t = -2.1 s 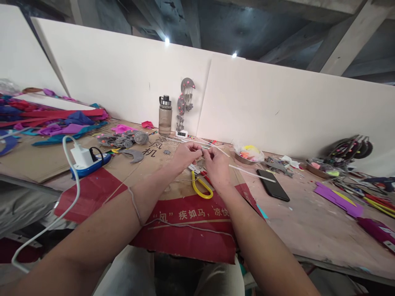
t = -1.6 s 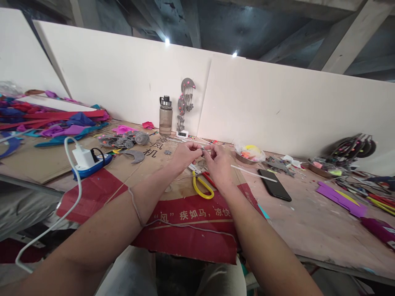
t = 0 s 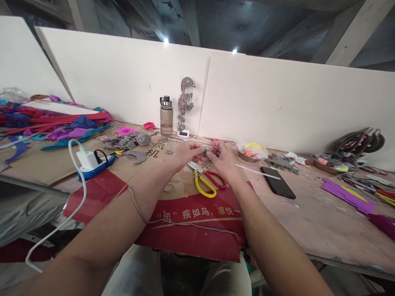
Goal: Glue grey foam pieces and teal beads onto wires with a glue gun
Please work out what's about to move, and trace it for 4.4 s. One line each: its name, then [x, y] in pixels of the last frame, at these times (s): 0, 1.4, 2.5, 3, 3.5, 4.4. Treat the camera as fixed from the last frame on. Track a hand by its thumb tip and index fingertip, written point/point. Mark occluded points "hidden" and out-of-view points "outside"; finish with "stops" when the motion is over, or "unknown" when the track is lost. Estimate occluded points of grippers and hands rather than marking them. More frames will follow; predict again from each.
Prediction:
small grey foam piece on a wire: [206, 151] [207, 152] [191, 138] stops
left hand: [207, 149]/[205, 151] [207, 149]/[206, 151] [192, 137]/[189, 139] [191, 139]/[189, 140] [188, 138]/[185, 139] [191, 139]/[188, 141]

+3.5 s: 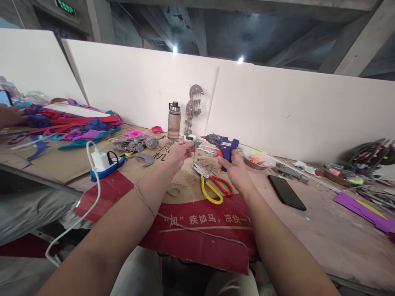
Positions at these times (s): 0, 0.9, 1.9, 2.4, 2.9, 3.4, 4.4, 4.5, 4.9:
small grey foam piece on a wire: [197, 143] [199, 145] [203, 146] [209, 152] [212, 152] [213, 155] [211, 155] [211, 154] [213, 157]
left hand: [196, 143]/[193, 144] [199, 144]/[196, 146] [201, 146]/[200, 148] [205, 151]/[206, 152] [210, 154]/[210, 151] [212, 155]/[214, 154] [211, 154]/[210, 156] [210, 153]/[209, 155] [214, 155]/[213, 157]

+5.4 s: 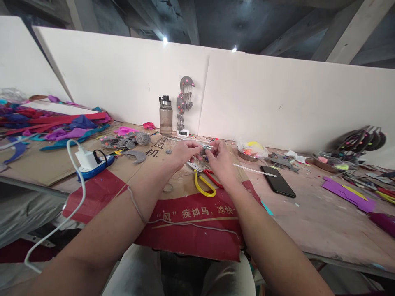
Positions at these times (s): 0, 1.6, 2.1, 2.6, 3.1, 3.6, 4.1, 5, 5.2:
small grey foam piece on a wire: [206, 149] [188, 136] [188, 139] stops
blue hot glue gun: hidden [220, 148] [216, 138] [210, 141] stops
left hand: [204, 149]/[203, 152] [188, 134]/[186, 137] [187, 138]/[186, 140] stops
right hand: [208, 152]/[209, 148] [218, 154]/[219, 156] [212, 150]/[217, 141] [208, 152]/[211, 142] [208, 153]/[211, 144] stops

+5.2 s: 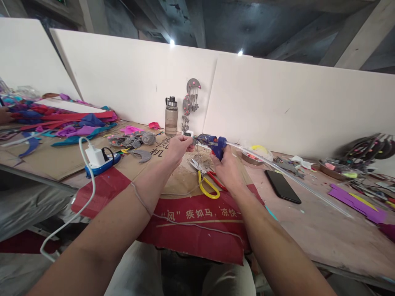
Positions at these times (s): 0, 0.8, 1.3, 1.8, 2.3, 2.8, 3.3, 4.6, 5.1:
small grey foam piece on a wire: [195, 141] [195, 142] [194, 140] [205, 145] [207, 147] [209, 150] [208, 153] [211, 154] [212, 155]
blue hot glue gun: [214, 144] [215, 144] [225, 147] [217, 162] hidden hidden hidden hidden hidden
left hand: [194, 140]/[193, 142] [194, 140]/[193, 142] [193, 138]/[191, 140] [205, 146]/[203, 146] [204, 149]/[204, 148] [206, 152]/[208, 151] [205, 156]/[207, 154] [210, 154]/[211, 157] [212, 155]/[213, 157]
right hand: [214, 155]/[217, 148] [214, 155]/[217, 147] [219, 153]/[222, 153] [220, 154]/[223, 154] [212, 153]/[213, 152] [214, 150]/[210, 156] [212, 156]/[210, 158] stops

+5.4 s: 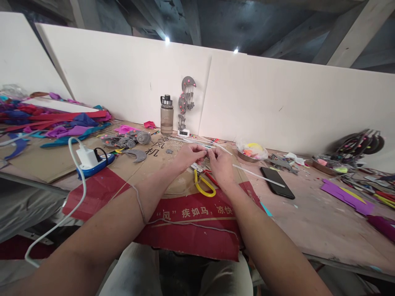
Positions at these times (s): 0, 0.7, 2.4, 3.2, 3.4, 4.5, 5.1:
small grey foam piece on a wire: [207, 153] [205, 152] [205, 152] [201, 149] [201, 147] [183, 129] [184, 129]
left hand: [207, 153]/[207, 156] [203, 153]/[203, 154] [204, 152]/[203, 155] [202, 149]/[199, 149] [201, 147]/[199, 147] [182, 128]/[180, 129] [181, 130]/[179, 130]
right hand: [209, 150]/[207, 158] [208, 152]/[207, 150] unknown

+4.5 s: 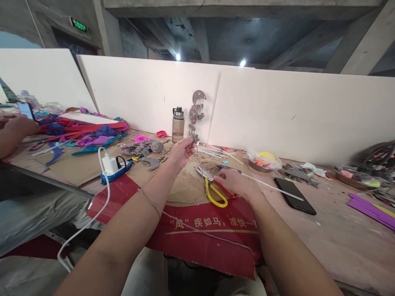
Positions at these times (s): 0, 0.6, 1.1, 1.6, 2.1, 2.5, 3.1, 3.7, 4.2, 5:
small grey foam piece on a wire: [195, 139] [196, 139] [193, 139] [194, 138] [215, 151] [220, 155] [217, 155] [220, 155] stops
yellow-handled scissors: [213, 190] [212, 186] [217, 178] [214, 184] [221, 186] stops
left hand: [194, 138]/[192, 139] [193, 140]/[191, 140] [191, 139]/[190, 140] [195, 138]/[191, 139] [216, 153]/[211, 154] [219, 157]/[219, 156] [215, 154]/[215, 156] [220, 157]/[222, 156] [220, 158]/[221, 157] [221, 157]/[220, 160]
right hand: [218, 177]/[219, 181] [216, 189]/[216, 181] [223, 179]/[217, 168] [219, 184]/[213, 177] [218, 158]/[219, 152] [222, 158]/[223, 161] [215, 159]/[225, 155] [224, 157]/[222, 159] [224, 158]/[222, 160] [225, 155]/[223, 164]

